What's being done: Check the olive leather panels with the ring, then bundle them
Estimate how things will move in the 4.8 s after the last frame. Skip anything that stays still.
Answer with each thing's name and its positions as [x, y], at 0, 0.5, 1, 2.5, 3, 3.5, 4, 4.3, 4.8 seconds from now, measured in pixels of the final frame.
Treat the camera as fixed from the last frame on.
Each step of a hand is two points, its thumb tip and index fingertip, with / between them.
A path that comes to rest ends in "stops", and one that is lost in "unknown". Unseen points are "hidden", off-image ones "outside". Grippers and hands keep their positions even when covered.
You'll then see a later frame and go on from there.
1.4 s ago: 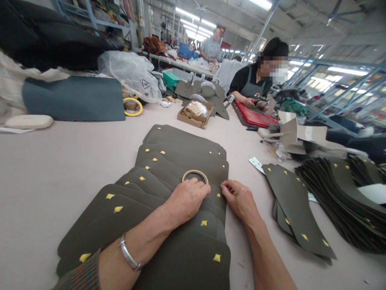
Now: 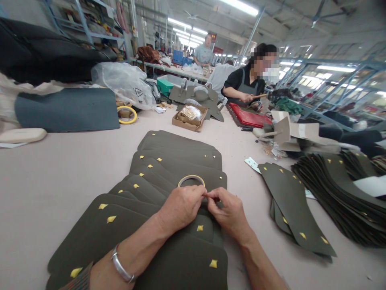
yellow tape roll: [191, 184] [189, 184] [189, 180] [188, 179] [186, 176] [189, 175] [189, 173] [184, 165] [171, 172]
fanned stack of large olive leather panels: [156, 209] [156, 209] [156, 209] [156, 209] [156, 209] [156, 209] [150, 207] [144, 206] [150, 209]
left hand: [201, 196]/[204, 199] [203, 191]/[202, 196] [200, 192]/[201, 195] [196, 193]/[199, 194] [199, 186]/[201, 188] [195, 184]/[199, 186] [195, 187]/[201, 186] [195, 181]/[201, 182] [181, 180]/[185, 181]
right hand: [212, 198]/[207, 201] [209, 192]/[205, 192] [227, 179]/[228, 174] [219, 179]/[219, 184] [217, 180]/[217, 183] [216, 184]/[216, 181] [205, 200]/[200, 199] [199, 210]/[197, 213] [210, 180]/[210, 179]

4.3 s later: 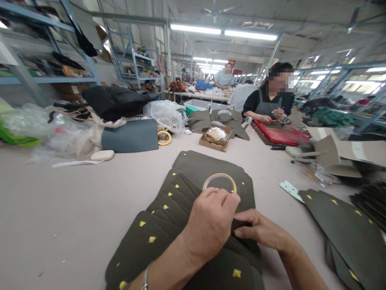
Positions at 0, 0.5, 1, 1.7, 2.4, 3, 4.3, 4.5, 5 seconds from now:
yellow tape roll: [220, 188] [203, 192] [215, 194] [217, 200] [214, 199] [212, 198] [216, 197] [217, 199] [220, 200]
left hand: [231, 204]/[236, 206] [213, 201]/[216, 202] [223, 204]/[229, 203] [227, 212]/[233, 201] [227, 207]/[227, 212] [223, 209]/[224, 211] [224, 207]/[227, 210] [229, 209]/[234, 205] [231, 215]/[237, 207]
right hand: [235, 235]/[232, 238] [241, 204]/[241, 203] [244, 199]/[245, 196] [235, 212]/[231, 214] [235, 211]/[234, 216] [240, 211]/[241, 215] [236, 218]/[237, 229] [242, 210]/[238, 211] [238, 214]/[234, 216]

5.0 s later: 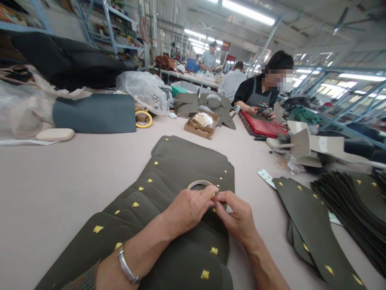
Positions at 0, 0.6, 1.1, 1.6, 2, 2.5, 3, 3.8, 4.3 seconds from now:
yellow tape roll: [200, 190] [200, 189] [194, 188] [192, 190] [193, 187] [199, 185] [197, 189] stops
left hand: [210, 205]/[217, 196] [210, 200]/[210, 207] [203, 203]/[205, 206] [200, 203]/[203, 206] [205, 201]/[207, 204] [208, 198]/[218, 185] [208, 198]/[209, 200] stops
right hand: [217, 204]/[213, 206] [220, 192]/[219, 197] [218, 188]/[217, 192] [221, 189]/[220, 190] [217, 189]/[215, 191] [216, 198]/[211, 191] [216, 199]/[212, 202] [223, 191]/[223, 195] [219, 207]/[218, 211]

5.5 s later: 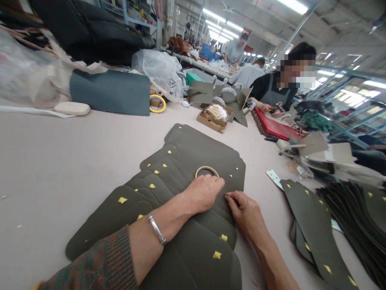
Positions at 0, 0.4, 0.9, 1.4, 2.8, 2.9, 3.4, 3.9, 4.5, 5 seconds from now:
yellow tape roll: [207, 176] [207, 175] [213, 176] [216, 180] [209, 174] [208, 174] [207, 175] [205, 174] [211, 173] [215, 178]
left hand: [216, 190]/[219, 191] [216, 190]/[219, 191] [219, 189]/[224, 190] [225, 192]/[236, 177] [219, 186]/[219, 189] [217, 188]/[218, 190] [216, 187]/[217, 191] [215, 186]/[216, 189] [223, 184]/[228, 180] [225, 192]/[234, 181]
right hand: [228, 197]/[225, 201] [233, 203]/[228, 202] [229, 198]/[227, 200] [235, 193]/[229, 189] [241, 178]/[240, 176] [238, 176]/[238, 174] [230, 174]/[231, 172] [234, 180]/[228, 179] [235, 188]/[231, 189] [232, 192]/[226, 192]

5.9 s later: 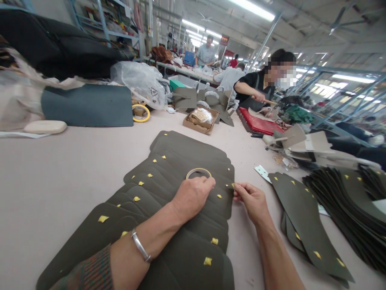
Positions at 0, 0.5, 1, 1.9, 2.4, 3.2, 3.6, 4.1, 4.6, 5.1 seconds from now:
yellow tape roll: [198, 177] [197, 176] [198, 173] [202, 180] [202, 182] [199, 178] [198, 180] [200, 180] [204, 179] [205, 181]
left hand: [210, 188]/[211, 189] [205, 189]/[208, 193] [203, 186]/[208, 189] [213, 194]/[220, 177] [212, 192]/[213, 193] [205, 191]/[209, 194] [207, 193]/[209, 196] [212, 192]/[213, 195] [213, 189]/[217, 192] [214, 194]/[222, 182]
right hand: [234, 184]/[233, 186] [227, 184]/[226, 186] [228, 187]/[223, 188] [222, 194]/[217, 190] [222, 196]/[217, 196] [230, 200]/[230, 205] [230, 200]/[230, 197] [231, 201]/[227, 204] [233, 198]/[230, 203] [222, 193]/[218, 194]

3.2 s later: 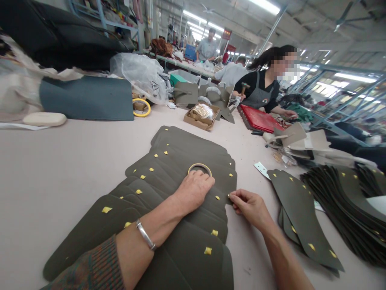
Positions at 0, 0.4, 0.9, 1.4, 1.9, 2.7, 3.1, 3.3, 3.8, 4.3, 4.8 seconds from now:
left hand: [206, 185]/[209, 189] [208, 187]/[210, 190] [212, 187]/[213, 190] [214, 184]/[218, 186] [215, 188]/[223, 177] [213, 185]/[213, 188] [208, 185]/[210, 189] [207, 186]/[210, 189] [205, 185]/[209, 189] [207, 183]/[211, 186] [216, 187]/[225, 175]
right hand: [230, 195]/[229, 200] [230, 195]/[230, 192] [231, 196]/[227, 199] [233, 193]/[230, 198] [223, 188]/[219, 189] [238, 178]/[236, 180] [232, 181]/[232, 185] [231, 182]/[230, 186] [235, 184]/[233, 186] [230, 185]/[228, 191] [229, 188]/[225, 182]

